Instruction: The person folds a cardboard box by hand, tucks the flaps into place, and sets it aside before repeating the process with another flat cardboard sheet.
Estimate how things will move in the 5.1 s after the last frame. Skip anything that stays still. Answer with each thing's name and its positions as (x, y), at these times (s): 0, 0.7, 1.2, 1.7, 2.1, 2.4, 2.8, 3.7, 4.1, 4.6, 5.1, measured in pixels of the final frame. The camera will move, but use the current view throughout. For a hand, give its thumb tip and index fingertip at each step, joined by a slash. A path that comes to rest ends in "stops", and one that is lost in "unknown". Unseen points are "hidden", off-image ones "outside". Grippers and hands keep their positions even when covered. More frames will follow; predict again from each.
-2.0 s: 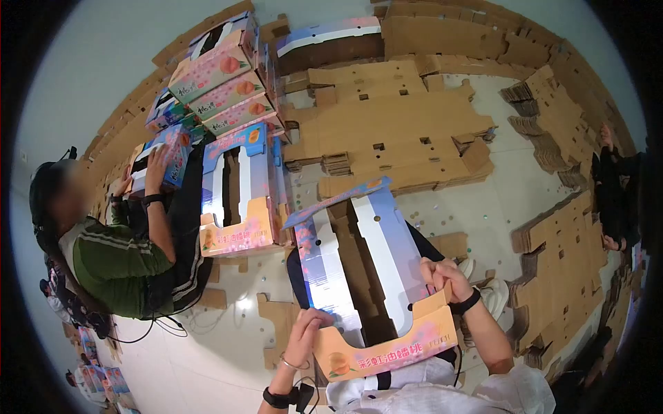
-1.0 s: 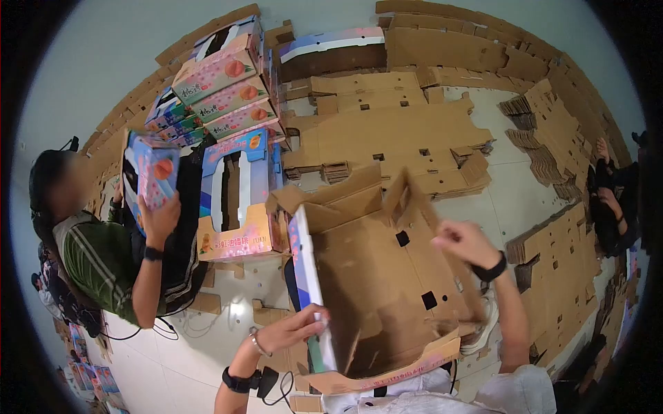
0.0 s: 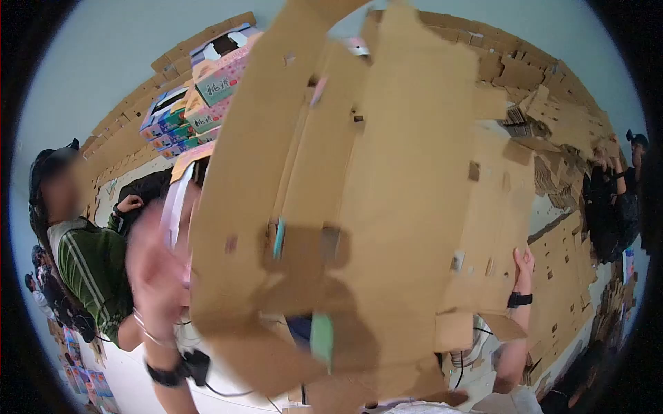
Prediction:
peach-print cardboard box: (388, 207) (390, 153) (390, 156) (390, 156) (382, 147) stops
peach-print cardboard box: (189, 181) (189, 181) (189, 181) (189, 181) (189, 181) (189, 181) (189, 181) (223, 177) (223, 204) (341, 327) (321, 325)
left hand: (189, 262)/(168, 214) (351, 354)/(354, 349) (342, 343)/(349, 320) (350, 336)/(359, 309) (354, 343)/(365, 317) (357, 344)/(364, 316) (354, 343)/(362, 316) (222, 234)/(209, 213) (216, 233)/(214, 243) (368, 373)/(357, 371) (284, 312)/(269, 289)
right hand: (517, 250)/(517, 238) (390, 203)/(391, 204) (388, 216)/(386, 230) (461, 202)/(468, 191) (422, 209)/(426, 186) (389, 222)/(377, 189) (379, 206)/(376, 192) (377, 213)/(375, 195) (379, 223)/(376, 210) (376, 274)/(388, 237) (359, 261)/(364, 248)

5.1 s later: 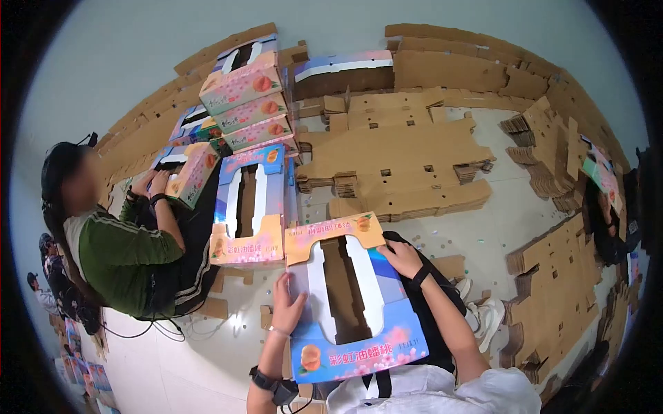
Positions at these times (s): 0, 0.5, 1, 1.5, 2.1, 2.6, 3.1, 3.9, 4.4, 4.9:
peach-print cardboard box: (348, 298) (360, 301) (357, 293) (354, 290) (346, 294) (345, 293) (341, 293) (366, 289) (376, 285) (405, 193)
left hand: (307, 297)/(293, 275) (310, 296)/(291, 284) (298, 266)/(294, 260) (292, 266)/(291, 269) (287, 264)/(283, 267) (299, 311)/(296, 311) (305, 356)/(309, 354) (317, 323)/(303, 306) (291, 355)/(289, 329) (187, 192)/(187, 140)
right hand: (378, 250)/(381, 240) (388, 247)/(395, 250) (386, 241)/(387, 231) (388, 238)/(392, 223) (394, 295)/(386, 275) (408, 302)/(405, 301) (395, 325)/(400, 320) (413, 280)/(412, 255) (448, 255)/(448, 240) (522, 226)/(519, 222)

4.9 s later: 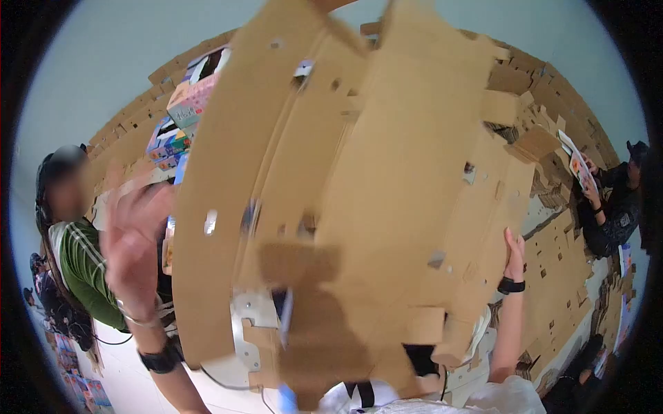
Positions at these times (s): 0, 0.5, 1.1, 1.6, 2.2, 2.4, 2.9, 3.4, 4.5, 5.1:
peach-print cardboard box: (378, 202) (391, 149) (382, 156) (383, 157) (378, 157) (371, 156) stops
peach-print cardboard box: (176, 212) (176, 212) (176, 212) (176, 212) (176, 212) (223, 186) (286, 303) (302, 320) (346, 297) (349, 296)
left hand: (127, 232)/(129, 173) (312, 332)/(315, 313) (327, 336)/(331, 322) (331, 342)/(335, 331) (294, 307)/(292, 288) (219, 238)/(206, 223) (348, 376)/(344, 346) (262, 309)/(238, 298) (291, 283)/(279, 272) (289, 278)/(279, 275)
right hand: (505, 232)/(503, 227) (419, 198)/(423, 198) (398, 205)/(395, 207) (397, 213)/(390, 227) (390, 210)/(385, 229) (371, 278)/(378, 278) (397, 269)/(397, 256) (327, 258)/(325, 236) (374, 239)/(380, 242) (378, 240)/(372, 227)

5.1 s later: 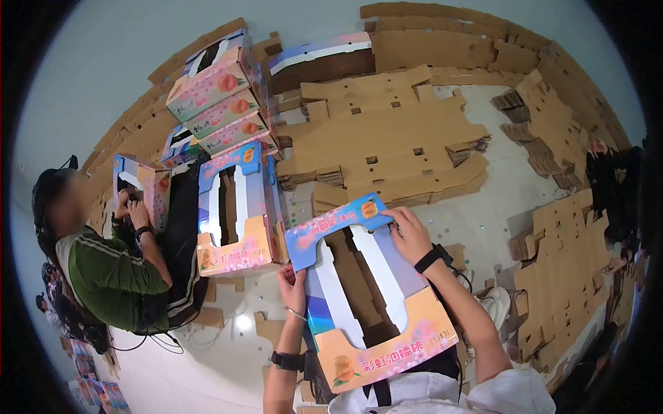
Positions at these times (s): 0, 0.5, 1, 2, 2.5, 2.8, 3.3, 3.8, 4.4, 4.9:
peach-print cardboard box: (365, 290) (363, 291) (360, 288) (374, 296) (374, 285) (371, 282) (378, 277) (402, 205) (392, 141) (391, 141)
left hand: (301, 269)/(291, 267) (291, 262)/(290, 264) (323, 322)/(320, 320) (300, 346)/(305, 357) (342, 340)/(340, 321) (326, 338)/(307, 316) (285, 363)/(251, 324) (231, 268)/(182, 211) (332, 326)/(330, 321) (337, 310)/(337, 306)
right hand: (393, 226)/(387, 212) (398, 224)/(389, 209) (416, 284)/(412, 274) (425, 320)/(433, 321) (406, 316)/(398, 319) (411, 294)/(422, 290) (484, 273)/(480, 258) (530, 220)/(519, 213) (402, 190)/(403, 190) (389, 198)/(387, 205)

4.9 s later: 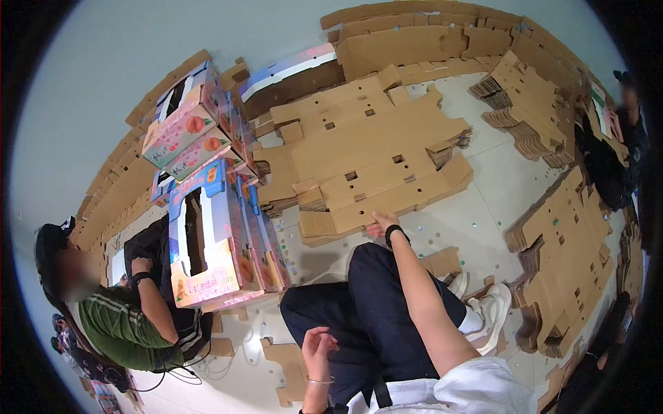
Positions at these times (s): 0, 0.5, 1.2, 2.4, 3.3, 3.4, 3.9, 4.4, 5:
peach-print cardboard box: (365, 155) (364, 153) (350, 155) (350, 155) (350, 155) (350, 155) (350, 155) hidden hidden
peach-print cardboard box: (209, 234) (206, 237) (238, 298) (356, 322) (349, 327) (354, 326) (354, 312) (367, 251) (364, 153)
left hand: (327, 334)/(327, 330) (232, 295)/(216, 279) (260, 337)/(246, 314) (270, 304)/(285, 301) (311, 344)/(316, 331) (339, 345)/(346, 336) (288, 381)/(285, 375) (177, 336)/(178, 317) (315, 350)/(318, 341)
right hand: (372, 212)/(372, 219) (372, 212)/(373, 232) (407, 299)/(395, 294) (367, 236)/(378, 246) (379, 316)/(384, 313) (367, 323)/(375, 315) (470, 267)/(463, 246) (509, 242)/(499, 235) (389, 205)/(397, 202)

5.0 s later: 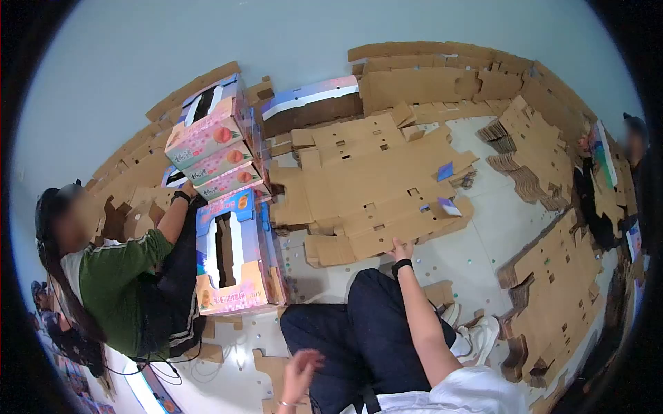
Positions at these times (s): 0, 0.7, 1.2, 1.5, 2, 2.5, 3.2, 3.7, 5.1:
peach-print cardboard box: (232, 253) (232, 253) (232, 253) (232, 253) (232, 253) (229, 252) (323, 340) (318, 336) (333, 329)
left hand: (314, 363)/(317, 354) (346, 359)/(351, 354) (345, 358)/(351, 358) (345, 357)/(349, 358) (325, 359)/(332, 359) (247, 286)/(235, 275) (307, 389)/(307, 367) (277, 345)/(256, 327) (274, 324)/(272, 323)
right hand: (393, 237)/(400, 234) (395, 225)/(390, 233) (439, 183)/(438, 167) (440, 191)/(439, 179) (436, 239)/(442, 222) (390, 327)/(386, 311) (384, 312)/(380, 305) (294, 311)/(287, 269) (356, 281)/(369, 287)

